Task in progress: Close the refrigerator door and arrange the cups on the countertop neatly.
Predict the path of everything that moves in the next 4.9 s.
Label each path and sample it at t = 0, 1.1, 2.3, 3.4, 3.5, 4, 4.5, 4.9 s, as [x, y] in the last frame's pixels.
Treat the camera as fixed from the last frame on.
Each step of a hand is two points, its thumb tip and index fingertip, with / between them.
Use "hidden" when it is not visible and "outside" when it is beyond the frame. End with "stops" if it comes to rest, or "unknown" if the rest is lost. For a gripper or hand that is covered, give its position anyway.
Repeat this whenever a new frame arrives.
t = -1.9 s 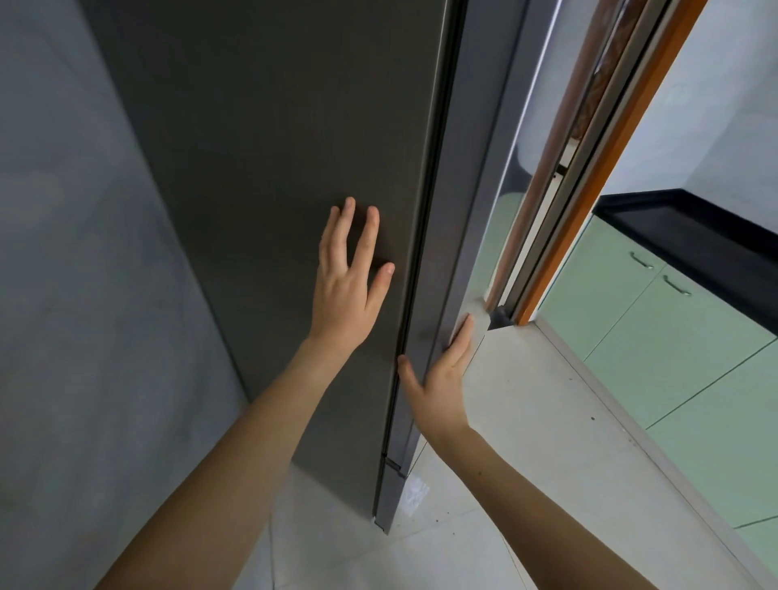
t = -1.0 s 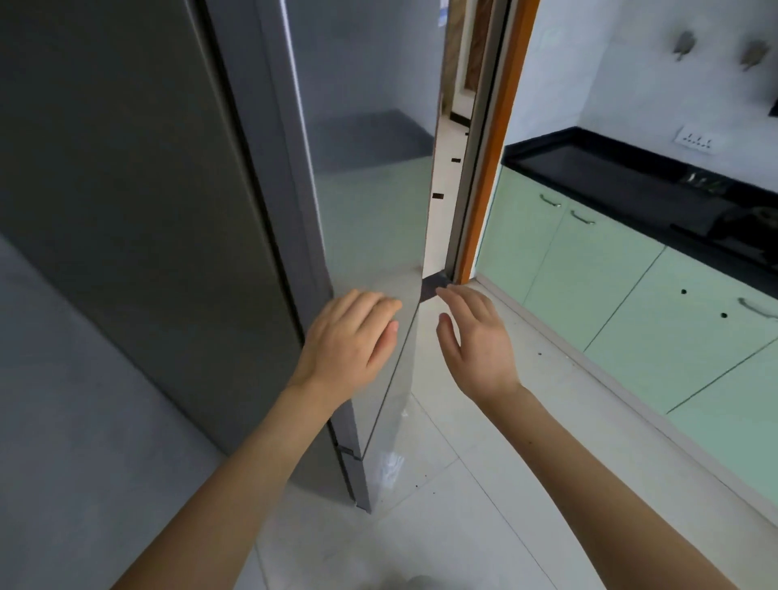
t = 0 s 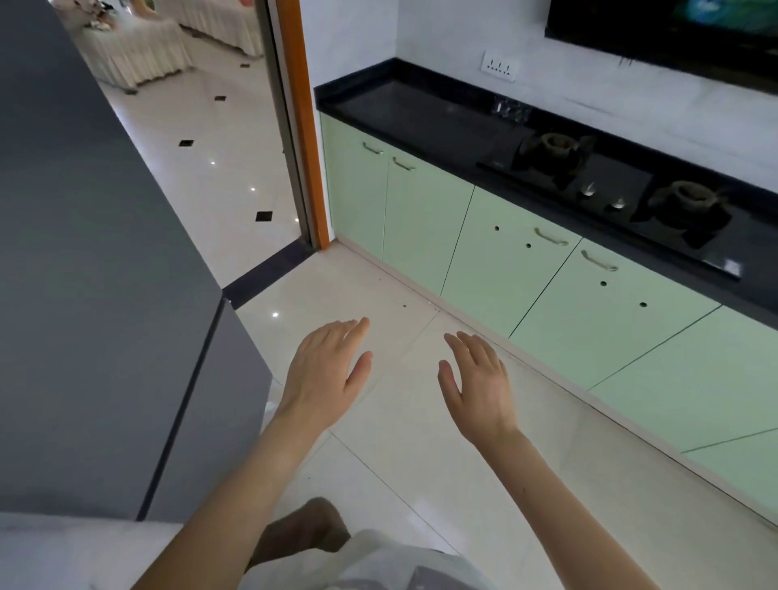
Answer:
left hand: [367, 351]/[363, 327] [378, 157]/[381, 155] [403, 91]/[408, 89] [471, 68]/[474, 65] [476, 72]/[479, 68] [495, 93]/[491, 87] [501, 104]/[497, 99] [494, 105]/[491, 100]
right hand: [446, 366]/[451, 341] [418, 183]/[425, 178] [424, 104]/[431, 104] [487, 83]/[496, 81] [492, 84]/[501, 82] [503, 101]/[525, 98] [514, 105]/[533, 111] [507, 105]/[526, 109]

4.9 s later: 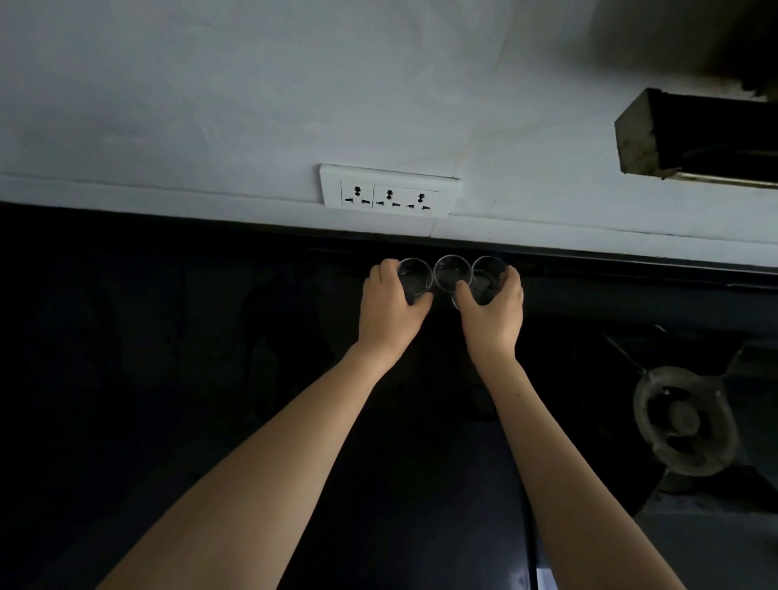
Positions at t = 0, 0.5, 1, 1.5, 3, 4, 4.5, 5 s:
clear glass cup with white handle: [413, 280] [385, 302] [385, 314] [384, 316] [349, 368] outside hidden hidden
clear glass cup: [451, 276] [420, 293] [420, 295] [420, 299] [409, 390] hidden hidden hidden
clear glass cup: [487, 277] [459, 292] [458, 292] [458, 292] [458, 292] [458, 292] [458, 292] hidden
left hand: [427, 294]/[405, 269] [398, 319]/[376, 293] [397, 333]/[375, 304] [395, 335]/[376, 308] [368, 406]/[345, 357] unknown
right hand: [462, 280]/[510, 265] [436, 303]/[483, 280] [423, 330]/[439, 319] [419, 324]/[427, 319] [379, 402]/[419, 351] unknown

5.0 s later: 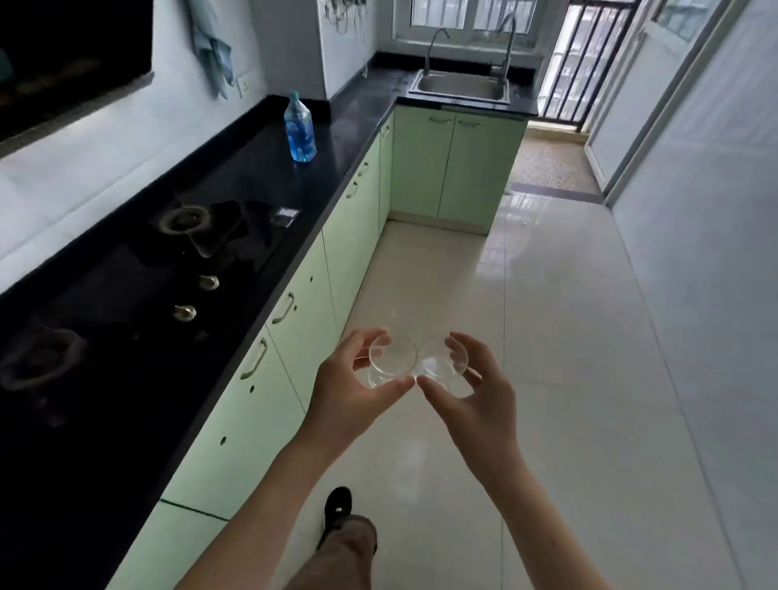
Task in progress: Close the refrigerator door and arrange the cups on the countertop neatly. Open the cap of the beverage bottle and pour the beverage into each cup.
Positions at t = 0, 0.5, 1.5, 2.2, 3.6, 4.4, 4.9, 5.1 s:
clear glass cup with white handle: [391, 359] [369, 200] [393, 99] [331, 74] [318, 120] stops
clear glass cup: [441, 361] [408, 201] [415, 98] [348, 70] [325, 113] stops
left hand: [414, 381]/[392, 336] [383, 213]/[369, 188] [404, 104]/[391, 92] [340, 78]/[326, 69] [326, 120]/[316, 119] [313, 83]/[305, 81] [327, 72]/[314, 72] [353, 104]/[340, 105]
right hand: [417, 380]/[444, 337] [394, 216]/[411, 187] [409, 109]/[412, 93] [345, 79]/[344, 65] [328, 120]/[322, 111] [316, 85]/[308, 80] [322, 72]/[310, 64] [346, 104]/[333, 99]

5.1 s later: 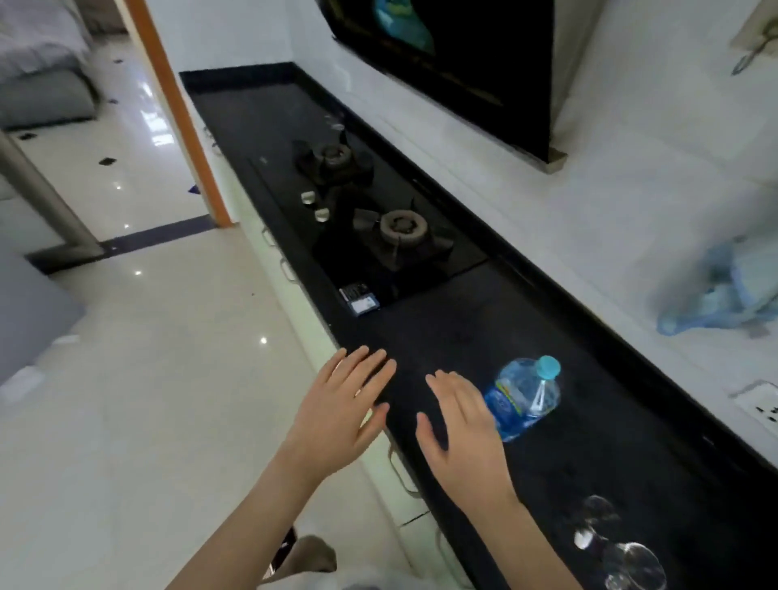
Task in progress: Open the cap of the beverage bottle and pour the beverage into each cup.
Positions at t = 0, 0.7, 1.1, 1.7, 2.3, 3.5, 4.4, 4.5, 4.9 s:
left hand: [385, 403]/[390, 366] [122, 319]/[131, 302] [136, 231]/[142, 225] [146, 151]/[151, 150] [148, 90]/[156, 88] [255, 80]/[268, 78] [300, 98]/[311, 94] stops
right hand: [422, 418]/[432, 381] [185, 319]/[196, 299] [190, 231]/[195, 220] [189, 164]/[195, 159] [183, 106]/[191, 101] [270, 91]/[280, 87] [329, 111]/[342, 117] [330, 112]/[341, 118] [324, 103]/[334, 108]

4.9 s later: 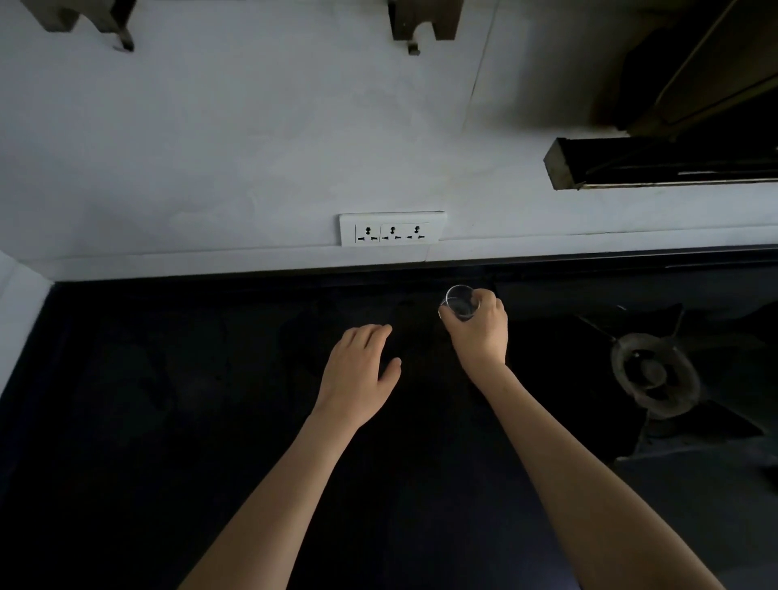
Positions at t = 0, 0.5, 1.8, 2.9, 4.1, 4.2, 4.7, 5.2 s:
clear glass cup: [459, 303] [500, 361] outside outside outside outside outside outside
left hand: [397, 356]/[388, 322] [438, 395]/[436, 348] outside outside outside outside outside outside
right hand: [443, 308]/[470, 294] [478, 376]/[509, 341] outside outside outside outside outside outside

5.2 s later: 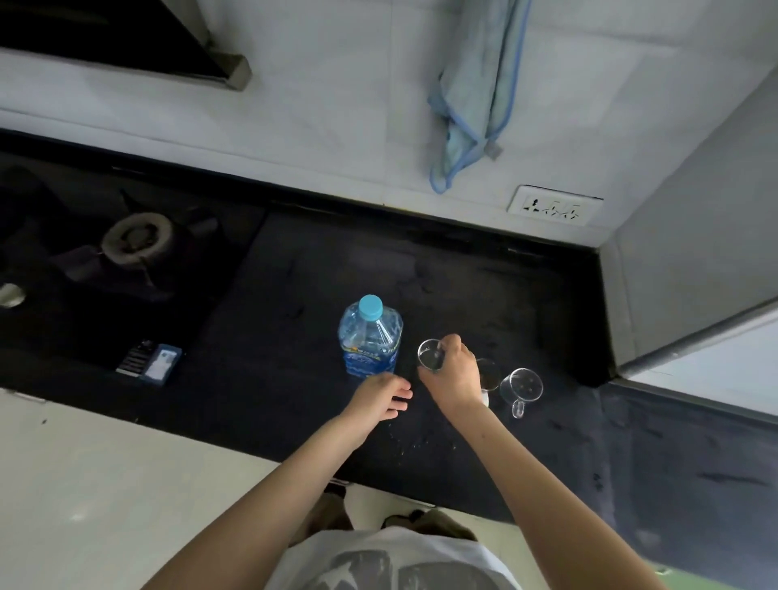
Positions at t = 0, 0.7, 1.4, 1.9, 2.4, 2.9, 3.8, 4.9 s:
plastic beverage bottle with blue label: [370, 341] [370, 341] [370, 341] [382, 341] [371, 342] [370, 349] [371, 367] [370, 346]
left hand: [405, 385]/[411, 388] [408, 376]/[418, 383] [417, 381]/[425, 379] [376, 326]/[370, 308] [384, 313]/[386, 292] [395, 306]/[355, 309] [372, 317]/[378, 301] [389, 324]/[377, 304]
right hand: [425, 367]/[441, 351] [423, 370]/[442, 360] [436, 358]/[453, 334] [356, 365]/[377, 292] [347, 355]/[367, 305] [343, 349]/[376, 307] [344, 351]/[380, 308] [345, 350]/[382, 310]

